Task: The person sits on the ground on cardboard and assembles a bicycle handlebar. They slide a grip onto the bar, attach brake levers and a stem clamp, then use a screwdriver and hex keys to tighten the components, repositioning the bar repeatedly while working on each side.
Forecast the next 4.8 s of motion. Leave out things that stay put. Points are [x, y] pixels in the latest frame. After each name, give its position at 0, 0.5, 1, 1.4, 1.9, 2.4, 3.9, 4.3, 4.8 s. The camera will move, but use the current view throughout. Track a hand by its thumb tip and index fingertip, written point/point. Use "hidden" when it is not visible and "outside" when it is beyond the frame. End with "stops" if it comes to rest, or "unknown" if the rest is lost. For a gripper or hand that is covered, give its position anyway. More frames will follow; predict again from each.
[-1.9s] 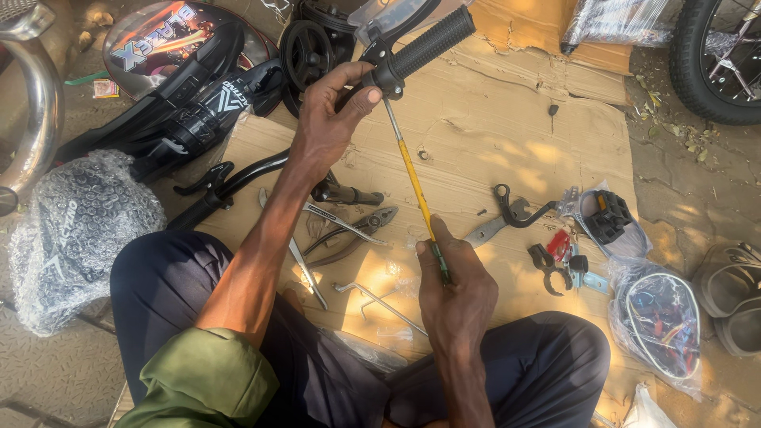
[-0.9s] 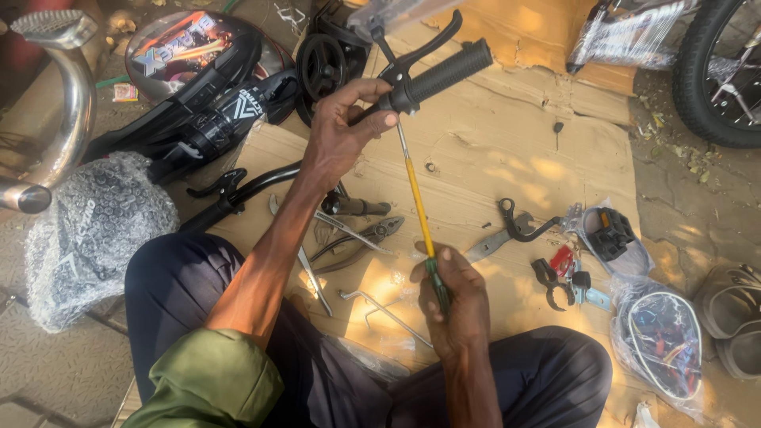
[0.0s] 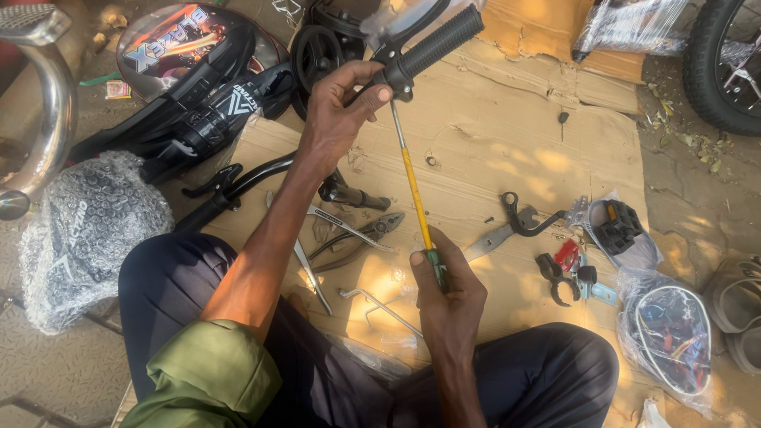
clear hand guard with black clamp arm: [378, 29] [384, 31] [382, 36] [381, 35] [384, 33] [383, 32] [377, 19] [368, 12] [369, 9]
left hand: [391, 90]/[387, 73] [391, 91]/[388, 76] [391, 91]/[387, 74] [393, 91]/[390, 74] [395, 99]/[390, 79] [397, 102]/[391, 83] [397, 114]/[387, 94] stops
right hand: [415, 256]/[427, 232] [424, 253]/[438, 224] [426, 253]/[440, 224] [421, 251]/[437, 222] [445, 243]/[425, 236] [437, 251]/[421, 242] [446, 252]/[428, 242] [449, 244]/[421, 242] [447, 240]/[423, 232]

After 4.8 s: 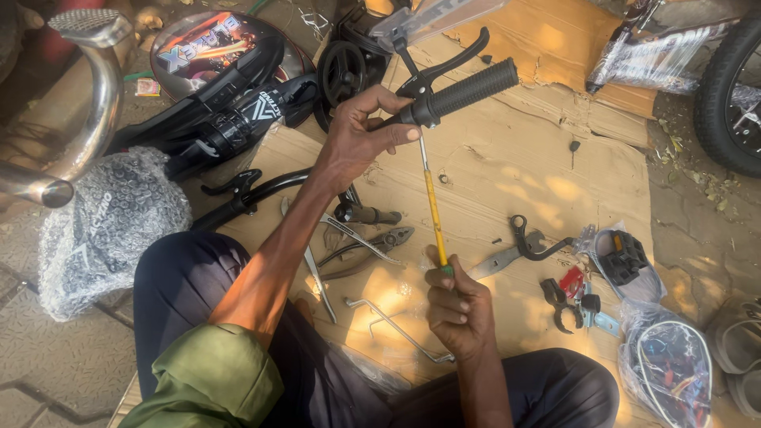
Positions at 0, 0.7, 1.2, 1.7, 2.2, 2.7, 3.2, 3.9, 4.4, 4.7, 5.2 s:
black bicycle handlebar with stem and brake levers: [333, 169] [335, 166] [335, 166] [336, 158] [423, 187] [423, 159] [421, 160] stops
yellow screwdriver with green handle: [436, 224] [434, 222] [437, 220] [468, 254] [561, 285] [520, 225] [490, 233] [417, 235] stops
clear hand guard with black clamp arm: [400, 33] [398, 36] [400, 34] [404, 29] [568, 122] [566, 115] [564, 112] [562, 110] [568, 95] [573, 100] [564, 89]
left hand: [418, 133]/[408, 117] [417, 117]/[414, 113] [409, 109]/[412, 114] [419, 113]/[415, 125] [542, 215]/[516, 193] [534, 195]/[497, 180] [532, 197]/[498, 176] [507, 190]/[515, 134] [505, 190]/[513, 120] [512, 194]/[520, 125] [505, 182]/[517, 127]
right hand: [456, 259]/[432, 249] [452, 265]/[432, 255] [463, 259]/[438, 253] [454, 294]/[455, 287] [530, 297]/[526, 286] [493, 256]/[489, 232] [478, 257]/[468, 242] [544, 174]/[526, 162] [546, 172]/[527, 166] [524, 215]/[599, 184] [547, 173]/[567, 156]

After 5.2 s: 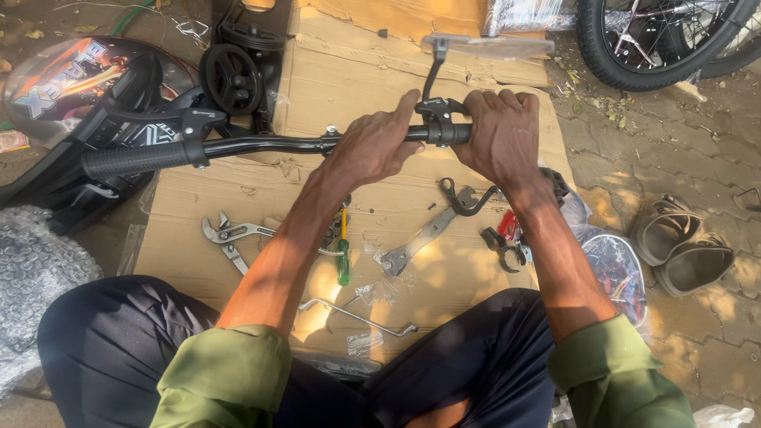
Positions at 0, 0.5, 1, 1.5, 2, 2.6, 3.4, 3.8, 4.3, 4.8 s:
black bicycle handlebar with stem and brake levers: [328, 144] [305, 141] [233, 161] [220, 150] [239, 68] [269, 120] [309, 128] [307, 159] [312, 160] [313, 155]
yellow screwdriver with green handle: [344, 222] [344, 222] [340, 219] [403, 229] [491, 175] [335, 221] [455, 115] [387, 212] [264, 278] [255, 266]
clear hand guard with black clamp arm: [445, 48] [416, 32] [241, 19] outside outside outside [146, 71] [176, 133] [179, 140] [180, 147]
left hand: [417, 149]/[413, 94] [401, 141]/[404, 114] [305, 101]/[284, 72] [282, 75]/[258, 41] outside [196, 69]/[133, 49] [184, 146]/[215, 117] [195, 177]/[217, 169] [197, 185]/[220, 174] [193, 186]/[224, 177]
right hand: [453, 132]/[466, 111] [455, 145]/[482, 86] [333, 279]/[345, 247] [410, 261]/[407, 254] [473, 255]/[487, 232] [372, 284]/[387, 251] [404, 139]/[434, 117] [375, 236]/[387, 229] [310, 306]/[310, 271] [317, 286]/[307, 263]

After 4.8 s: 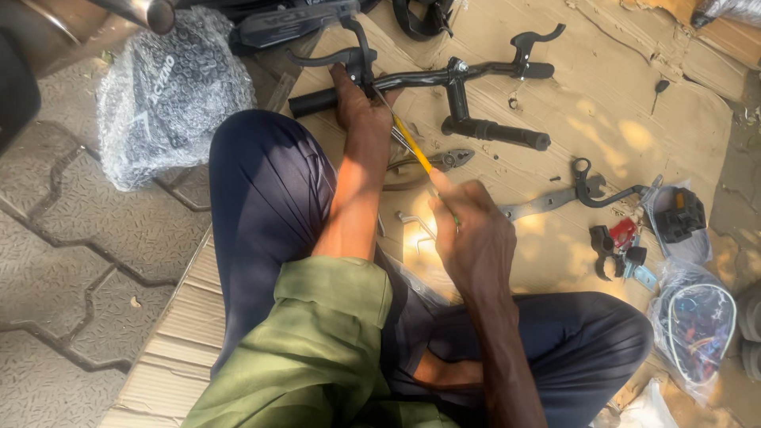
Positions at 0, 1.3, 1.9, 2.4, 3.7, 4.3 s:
left hand: [331, 59]/[358, 62] [343, 64]/[363, 64] [345, 72]/[366, 72] [346, 73]/[366, 74] stops
right hand: [438, 206]/[436, 180] [442, 197]/[446, 181] [450, 191]/[436, 188] [425, 204]/[430, 192] [434, 205]/[442, 189] [437, 202]/[439, 189]

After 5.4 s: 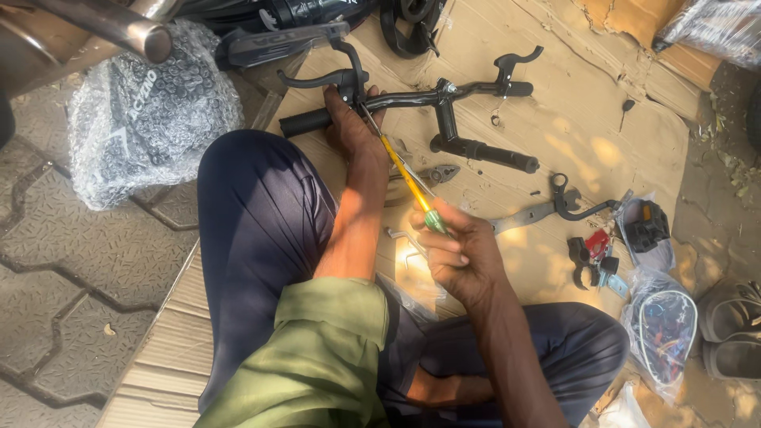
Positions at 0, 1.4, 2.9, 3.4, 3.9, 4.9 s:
black bicycle handlebar with stem and brake levers: [442, 96] [444, 100] [634, 154] [556, 98] [554, 91] [611, 172]
yellow screwdriver with green handle: [409, 182] [396, 190] [423, 249] stops
clear hand guard with black clamp arm: [326, 33] [328, 32] outside outside [677, 27] hidden
clear hand guard with black clamp arm: [621, 207] [621, 207] [621, 207] [621, 207] [620, 207] outside
left hand: [328, 85]/[349, 89] [331, 88]/[353, 93] [728, 180]/[753, 139] [461, 127]/[426, 72] [463, 111]/[450, 50] [597, 97]/[593, 90]
right hand: [430, 217]/[421, 206] [411, 224]/[412, 217] [516, 172]/[519, 158] [526, 155]/[524, 148] [529, 194]/[546, 177] [670, 246]/[687, 234]

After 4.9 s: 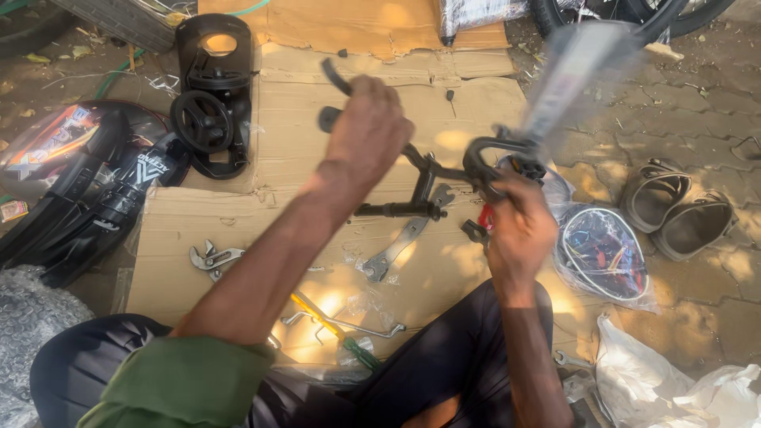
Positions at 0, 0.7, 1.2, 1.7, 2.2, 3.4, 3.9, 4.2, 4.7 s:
black bicycle handlebar with stem and brake levers: [428, 166] [425, 168] [430, 174] [432, 175] [428, 176] [434, 182] [428, 189] stops
clear hand guard with black clamp arm: hidden [510, 148] [507, 150] [509, 152] [504, 189] hidden [501, 160] [505, 160] hidden
clear hand guard with black clamp arm: [529, 140] [436, 105] [388, 87] [397, 103] [384, 89] [389, 87] [415, 126] [450, 104] [431, 128]
left hand: [373, 126]/[368, 122] [391, 97]/[371, 69] [406, 117]/[391, 113] [404, 121]/[398, 131] [407, 119]/[395, 133] [411, 117]/[396, 128] [416, 142]/[373, 130] [421, 161]/[420, 176] [425, 180]/[421, 162]
right hand: [501, 196]/[499, 182] [423, 144]/[417, 141] [414, 138]/[415, 138] [410, 135]/[418, 156] [415, 150]/[412, 147] [431, 147]/[420, 143] [434, 166]/[432, 165] [429, 186]/[440, 183] [433, 193]/[441, 188]

